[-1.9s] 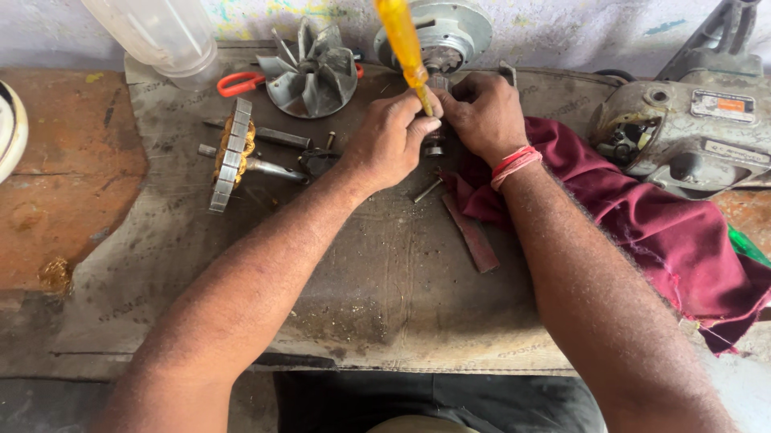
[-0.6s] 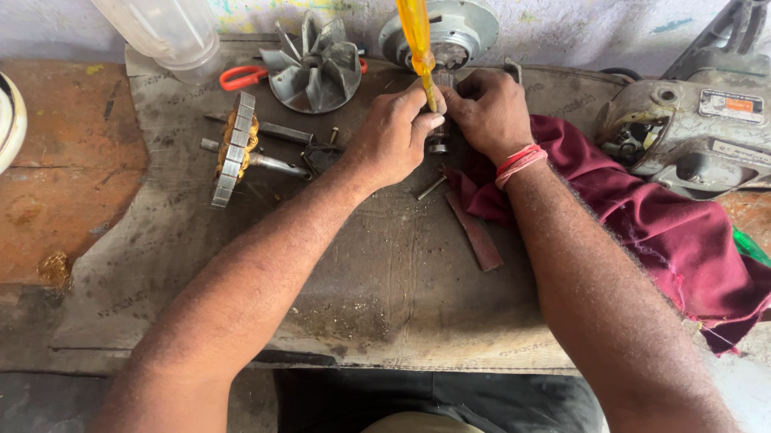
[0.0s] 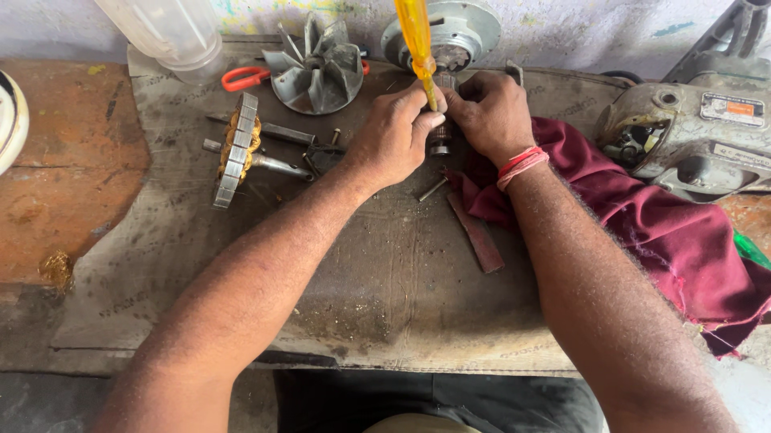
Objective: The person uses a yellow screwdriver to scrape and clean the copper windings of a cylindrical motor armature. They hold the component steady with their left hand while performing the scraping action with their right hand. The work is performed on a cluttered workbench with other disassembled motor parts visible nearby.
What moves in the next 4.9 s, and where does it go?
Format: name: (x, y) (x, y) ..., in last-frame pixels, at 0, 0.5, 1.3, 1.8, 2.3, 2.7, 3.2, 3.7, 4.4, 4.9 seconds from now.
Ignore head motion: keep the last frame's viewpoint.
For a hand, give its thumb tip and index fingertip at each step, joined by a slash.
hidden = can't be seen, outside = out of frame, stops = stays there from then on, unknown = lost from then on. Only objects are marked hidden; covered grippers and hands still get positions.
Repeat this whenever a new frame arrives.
yellow-handled screwdriver: (419, 45) (415, 45) (422, 43) (384, 14) (592, 68) (615, 57) (488, 116) (492, 110) (537, 100) (491, 104)
left hand: (440, 115)/(440, 104) (442, 114)/(439, 104) (439, 119)/(440, 111) (417, 81)/(417, 75) (438, 102)/(434, 104) (443, 93)/(429, 99) (409, 133)/(448, 132) (391, 133)/(437, 133) (406, 82)/(420, 76) (439, 169)/(456, 137)
right hand: (442, 91)/(465, 96) (441, 91)/(465, 97) (440, 90)/(463, 95) (457, 66)/(476, 84) (499, 66)/(498, 86) (532, 42)/(508, 74) (444, 89)/(465, 68) (446, 97)/(466, 79) (483, 60)/(477, 70) (447, 95)/(469, 79)

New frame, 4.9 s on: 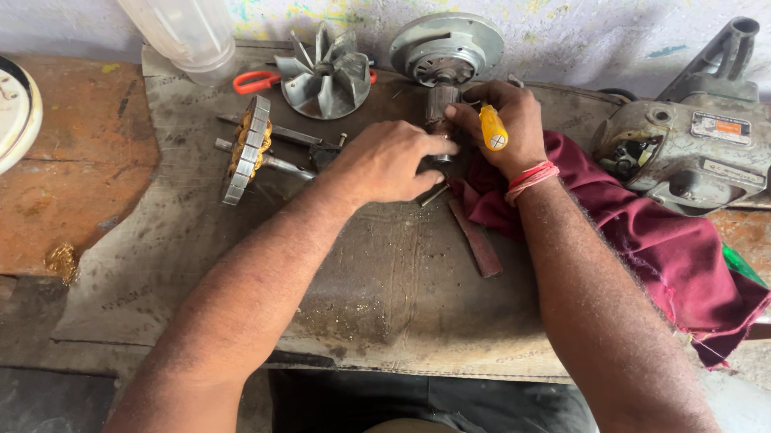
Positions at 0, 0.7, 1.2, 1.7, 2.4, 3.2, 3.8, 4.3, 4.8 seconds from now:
yellow-handled screwdriver: (490, 120) (475, 115) (473, 118) (513, 104) (575, 124) (560, 159) (561, 175) stops
left hand: (439, 179)/(456, 149) (423, 177)/(442, 142) (424, 182)/(447, 143) (361, 70)/(400, 56) (412, 116)/(421, 75) (428, 124)/(468, 102) (429, 128)/(461, 98) (428, 129)/(465, 99) (425, 130)/(470, 102)
right hand: (450, 110)/(470, 96) (458, 96)/(483, 107) (445, 106)/(477, 100) (490, 68)/(483, 96) (494, 90)/(490, 84) (467, 148)/(474, 145) stops

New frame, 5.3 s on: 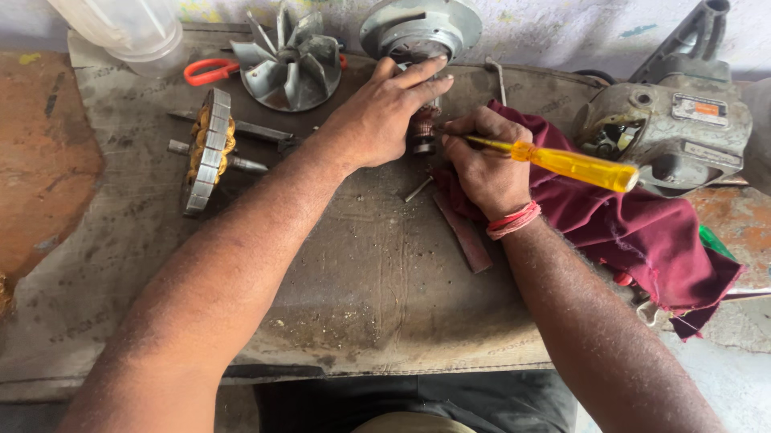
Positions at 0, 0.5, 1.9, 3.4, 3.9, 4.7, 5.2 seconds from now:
yellow-handled screwdriver: (540, 156) (547, 147) (565, 147) (543, 143) (542, 143) (546, 139) (570, 145)
right hand: (449, 134)/(453, 128) (450, 139)/(456, 135) (460, 131)/(466, 129) (445, 135)/(454, 132) (446, 133)/(455, 130) (444, 135)/(454, 135) (469, 128)/(469, 125)

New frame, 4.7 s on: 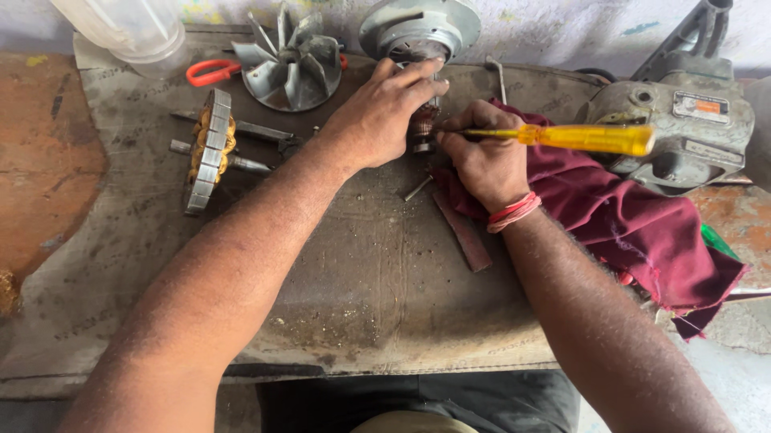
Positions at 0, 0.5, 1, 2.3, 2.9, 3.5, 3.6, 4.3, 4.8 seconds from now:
yellow-handled screwdriver: (546, 136) (569, 141) (549, 145) (547, 149) (543, 155) (536, 150) (542, 152) (547, 146) (543, 155)
left hand: (402, 119)/(445, 83) (397, 119)/(444, 80) (424, 110)/(442, 84) (427, 110)/(441, 78) (422, 109)/(440, 84) (426, 108)/(442, 84) (429, 109)/(441, 83) (434, 108)/(442, 81) (436, 108)/(441, 80)
right hand: (443, 132)/(453, 132) (468, 125)/(468, 122) (454, 133)/(464, 134) (453, 135)/(463, 134) (446, 139)/(455, 137) stops

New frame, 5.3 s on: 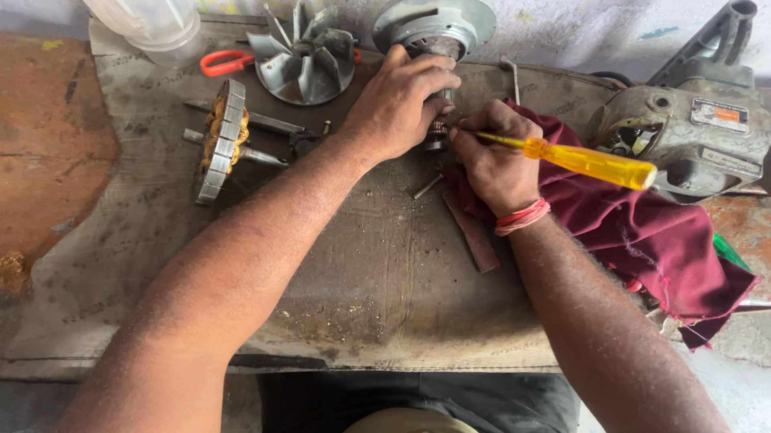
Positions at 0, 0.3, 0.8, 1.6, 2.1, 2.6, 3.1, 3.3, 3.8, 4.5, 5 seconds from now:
yellow-handled screwdriver: (553, 153) (558, 151) (554, 147) (571, 149) (568, 148) (562, 152) (562, 142) stops

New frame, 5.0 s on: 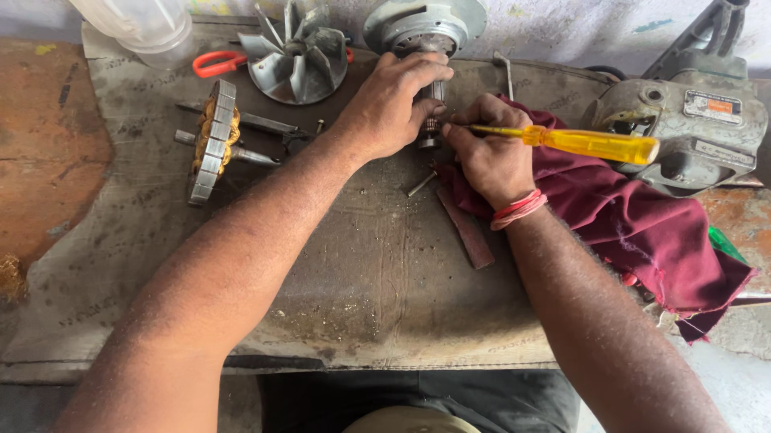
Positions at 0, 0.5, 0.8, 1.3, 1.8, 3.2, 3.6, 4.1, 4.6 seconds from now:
yellow-handled screwdriver: (552, 138) (573, 62) (506, 130) stops
reddish-brown sandpaper strip: (466, 230) (466, 230) (466, 230) (480, 215) (478, 71) (424, 130) (432, 128) (451, 113) (449, 117)
right hand: (449, 127)/(460, 127) (535, 123)/(549, 99) (548, 165)/(574, 143) (490, 222)/(495, 214) (476, 97)/(504, 35) (453, 150)/(430, 133) (453, 143)/(441, 126) (485, 115)/(468, 106) (454, 125)/(461, 101)

